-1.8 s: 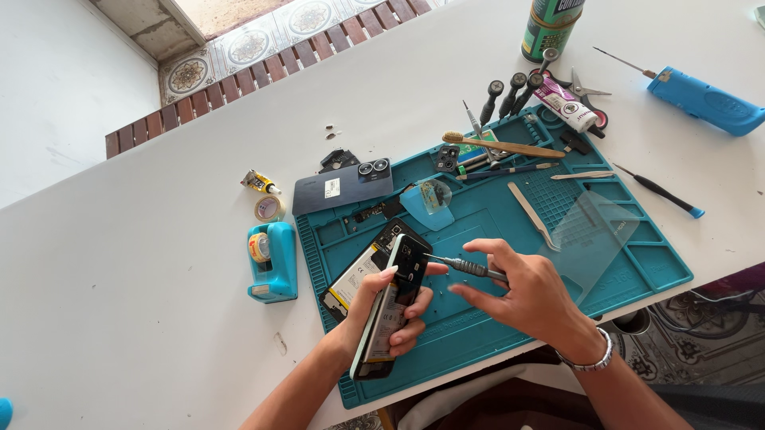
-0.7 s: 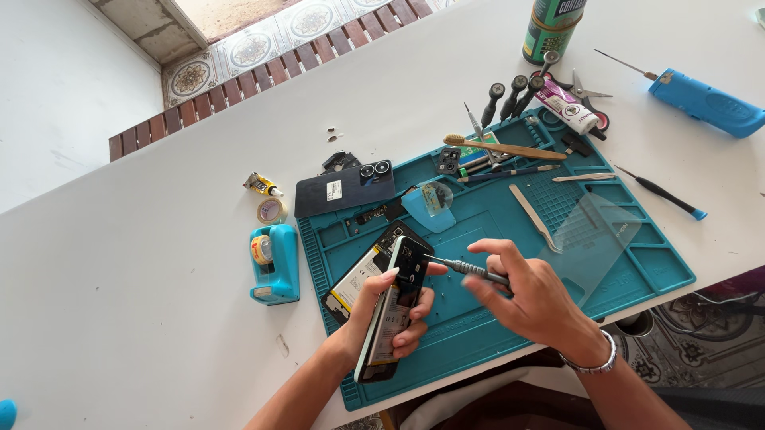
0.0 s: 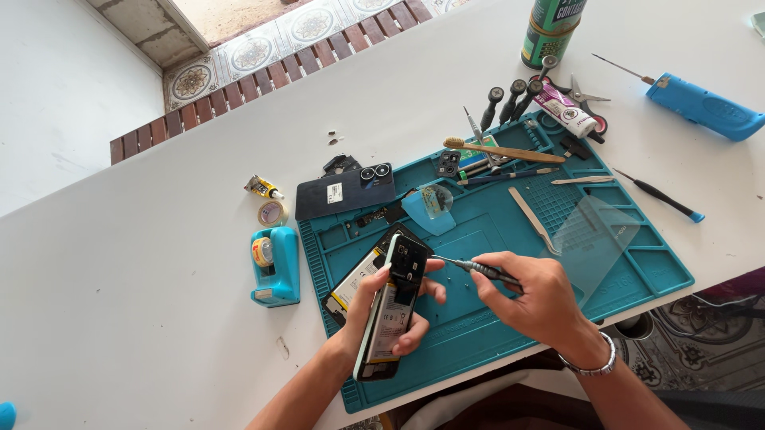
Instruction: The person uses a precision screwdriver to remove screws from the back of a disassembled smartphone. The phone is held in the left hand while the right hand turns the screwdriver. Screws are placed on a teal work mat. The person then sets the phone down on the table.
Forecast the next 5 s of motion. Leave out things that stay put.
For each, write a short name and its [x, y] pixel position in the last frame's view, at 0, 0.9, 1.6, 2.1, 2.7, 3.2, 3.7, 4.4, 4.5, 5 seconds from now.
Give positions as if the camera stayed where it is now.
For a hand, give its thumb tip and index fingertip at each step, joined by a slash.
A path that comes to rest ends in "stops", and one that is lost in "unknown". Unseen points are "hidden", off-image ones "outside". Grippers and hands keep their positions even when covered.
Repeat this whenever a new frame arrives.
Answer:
opened smartphone with pale green frame: [391, 307] [392, 305] [399, 315] [409, 328] [403, 323] [404, 322] [401, 320] [397, 318] [397, 317] [383, 306]
left hand: [383, 265]/[442, 264] [377, 267]/[440, 258] [401, 274]/[448, 277] [426, 293]/[447, 283] [420, 287]/[443, 272] [418, 290]/[440, 264] [417, 282]/[444, 265] [403, 277]/[441, 270] [407, 272]/[427, 301] [369, 266]/[433, 257]
right hand: [478, 278]/[478, 258] [480, 276]/[480, 254] [467, 292]/[466, 269] [476, 285]/[475, 276] [465, 296]/[477, 259] [466, 292]/[474, 256] [468, 288]/[481, 261] [467, 296]/[474, 261] [466, 292]/[467, 272] [476, 279]/[476, 264]

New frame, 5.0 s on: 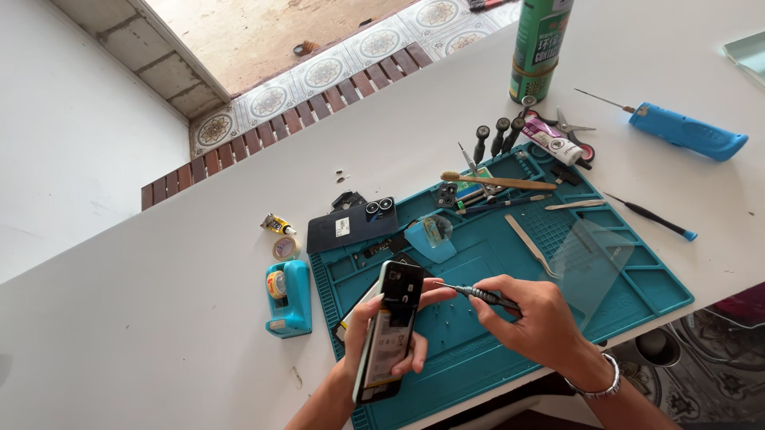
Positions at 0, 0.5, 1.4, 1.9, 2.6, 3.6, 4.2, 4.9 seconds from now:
opened smartphone with pale green frame: [388, 332] [388, 332] [399, 335] [316, 314] [277, 298] [291, 274] [326, 262] [346, 260]
gray precision screwdriver: [482, 295] [482, 292] [506, 272] [519, 262] [387, 265] [434, 349] [428, 380] [447, 312]
opened black smartphone with exposed battery: [368, 300] [368, 300] [368, 300] [368, 300] [355, 311] [329, 349] stops
left hand: [374, 294]/[435, 284] [365, 302]/[429, 272] [393, 298]/[434, 278] [275, 290]/[347, 249] [233, 281]/[296, 230] [245, 254]/[312, 209] [288, 250]/[346, 205] [314, 241]/[364, 207]
right hand: [477, 303]/[476, 289] [477, 300]/[480, 284] [499, 274]/[505, 269] [493, 286]/[520, 282] [413, 304]/[376, 266] [446, 344]/[451, 303] [460, 403]/[471, 370] [442, 298]/[461, 286]

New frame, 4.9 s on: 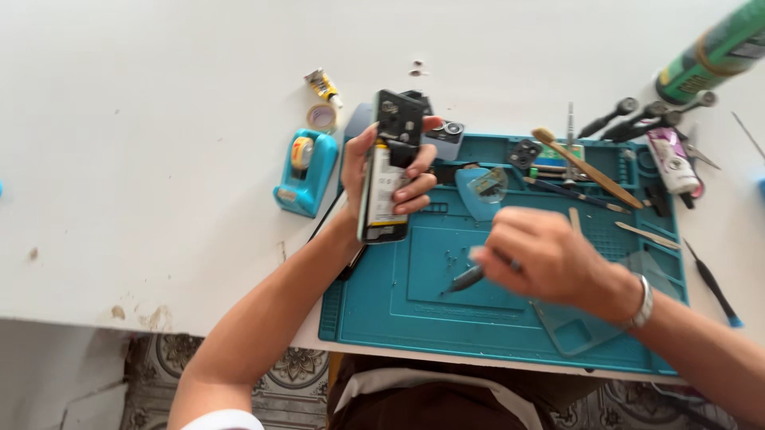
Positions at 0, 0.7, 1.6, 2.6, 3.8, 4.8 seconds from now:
opened smartphone with pale green frame: [391, 167] [405, 182] [433, 211] [427, 209] [420, 210] [416, 217]
gray precision screwdriver: [473, 275] [530, 230] [518, 196] [523, 205] [531, 209] [529, 197]
left hand: [369, 128]/[439, 120] [398, 137]/[471, 140] [439, 160]/[486, 151] [412, 151]/[485, 182] [409, 143]/[478, 175] [436, 169]/[470, 194]
right hand: [475, 260]/[502, 258] [512, 244]/[529, 232] [510, 211]/[507, 180] [519, 213]/[513, 195] [524, 216]/[520, 199] [521, 210]/[520, 188]

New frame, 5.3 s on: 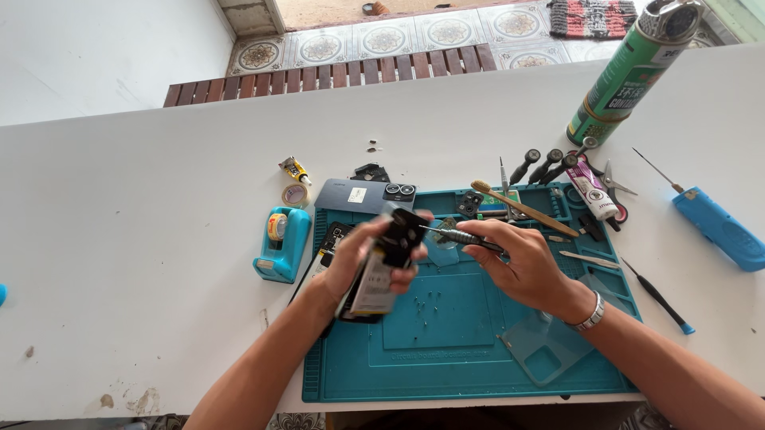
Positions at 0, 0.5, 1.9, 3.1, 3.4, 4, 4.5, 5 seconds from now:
opened smartphone with pale green frame: [382, 266] [375, 252] [393, 275] [394, 273] [397, 276] stops
left hand: [385, 221]/[430, 216] [339, 198]/[412, 217] [390, 220]/[426, 268] [387, 215]/[422, 266] [391, 218]/[424, 269] [397, 226]/[426, 273] stops
right hand: [467, 253]/[460, 226] [473, 245]/[468, 217] [461, 260]/[460, 236] [463, 253]/[462, 231] [467, 254]/[464, 237] [469, 255]/[469, 226] [467, 251]/[482, 203] [465, 255]/[478, 203]

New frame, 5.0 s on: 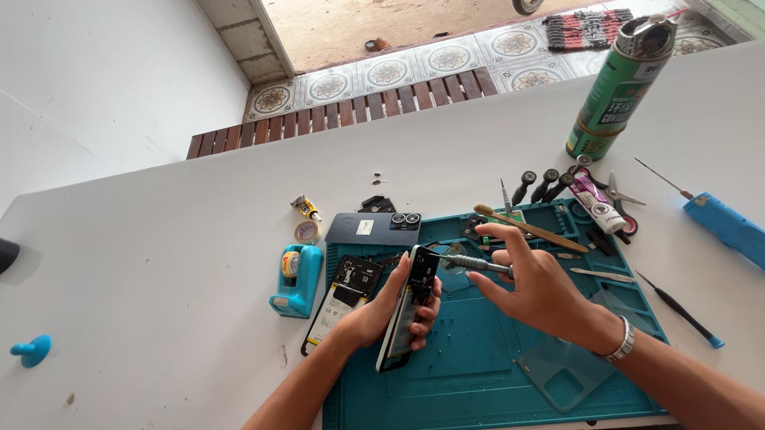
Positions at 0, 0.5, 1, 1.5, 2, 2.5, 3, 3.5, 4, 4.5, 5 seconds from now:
opened smartphone with pale green frame: [408, 308] [408, 307] [403, 303] [398, 295] [403, 301] [386, 283] [392, 288] [394, 290] [386, 283] [389, 285] [394, 292]
left hand: [399, 254]/[434, 299] [403, 254]/[434, 299] [393, 251]/[438, 293] [384, 248]/[436, 282] [387, 254]/[440, 289] [365, 244]/[417, 245] [381, 249]/[426, 237] [381, 248]/[443, 252] [365, 242]/[429, 238] [372, 245]/[432, 244] [391, 249]/[445, 261]
right hand: [472, 281]/[480, 228] [475, 279]/[479, 237] [475, 280]/[468, 260] [475, 275]/[468, 250] [474, 279]/[467, 256] [473, 285]/[471, 271] [472, 290]/[473, 274] [477, 287]/[472, 269] [473, 288]/[472, 272] [472, 292]/[473, 275] [476, 284]/[473, 261]

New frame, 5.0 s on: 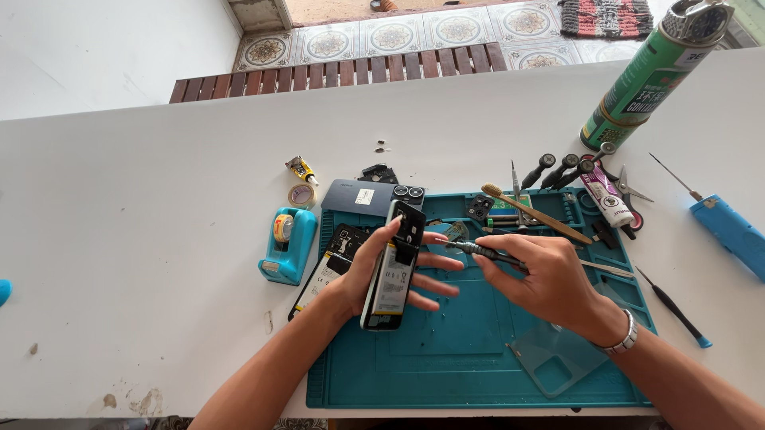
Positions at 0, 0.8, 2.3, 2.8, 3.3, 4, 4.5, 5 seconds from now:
opened smartphone with pale green frame: [392, 266] [398, 277] [402, 283] stops
left hand: [394, 221]/[447, 240] [403, 227]/[456, 263] [410, 233]/[449, 272] stops
right hand: [480, 266]/[479, 242] [479, 263]/[475, 235] [476, 270]/[467, 247] [472, 270]/[463, 237] [469, 274]/[456, 255] [470, 271]/[456, 249] [470, 265]/[462, 236] [468, 271]/[457, 251]

